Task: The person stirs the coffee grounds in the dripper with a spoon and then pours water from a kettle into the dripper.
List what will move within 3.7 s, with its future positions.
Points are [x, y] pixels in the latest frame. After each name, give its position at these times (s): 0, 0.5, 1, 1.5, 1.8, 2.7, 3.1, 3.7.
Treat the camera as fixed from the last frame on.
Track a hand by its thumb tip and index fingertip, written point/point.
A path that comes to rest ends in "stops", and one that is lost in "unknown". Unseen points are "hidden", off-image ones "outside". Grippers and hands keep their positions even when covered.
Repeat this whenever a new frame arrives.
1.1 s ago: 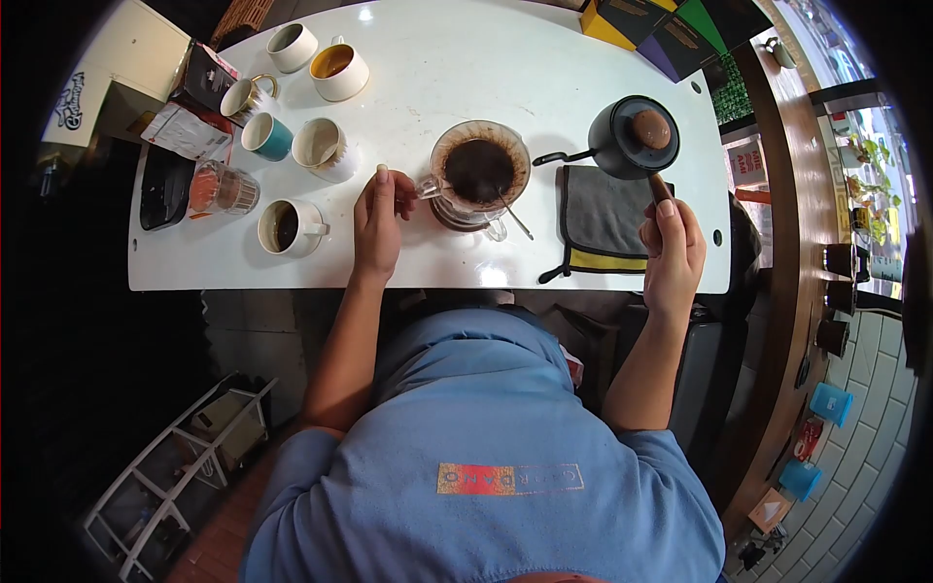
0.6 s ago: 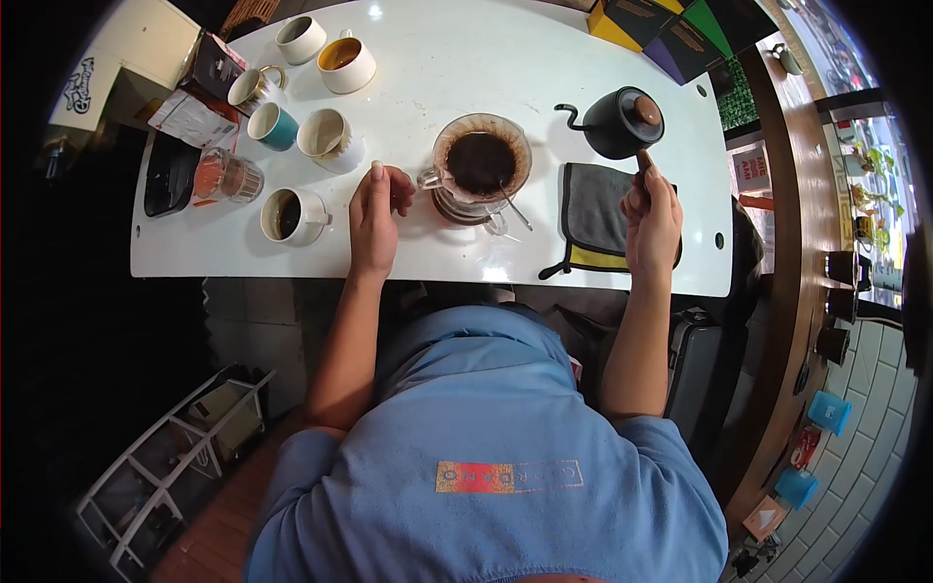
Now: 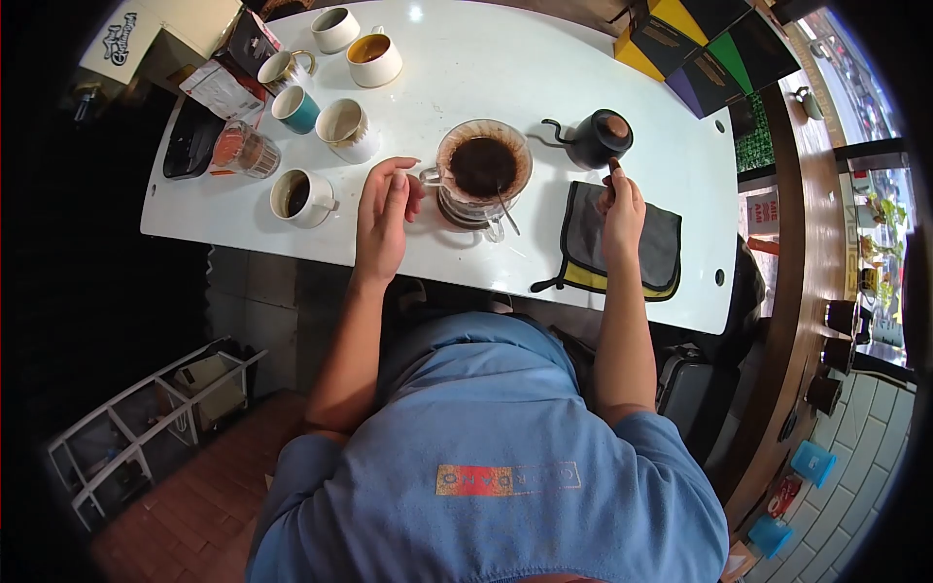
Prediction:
black gooseneck kettle: [599, 140] [593, 139] [612, 123] [609, 105] [591, 104] [606, 108] [632, 130] [622, 118]
clear coffee dripper with filter and grounds: [483, 163] [483, 163] [483, 163] [483, 163] [483, 163] [483, 163] [484, 164] [474, 146]
left hand: [398, 174]/[419, 171] [430, 172]/[442, 183] [408, 157]/[430, 173] [391, 153]/[419, 174] [389, 157]/[419, 177] [406, 161]/[426, 179] [429, 176]/[438, 194] [412, 156]/[422, 178]
right hand: [619, 173]/[603, 174] [610, 171]/[594, 174] [634, 167]/[617, 176] [631, 163]/[615, 170] [618, 167]/[604, 176] [635, 170]/[619, 181] [659, 192]/[640, 199] [656, 183]/[637, 191]

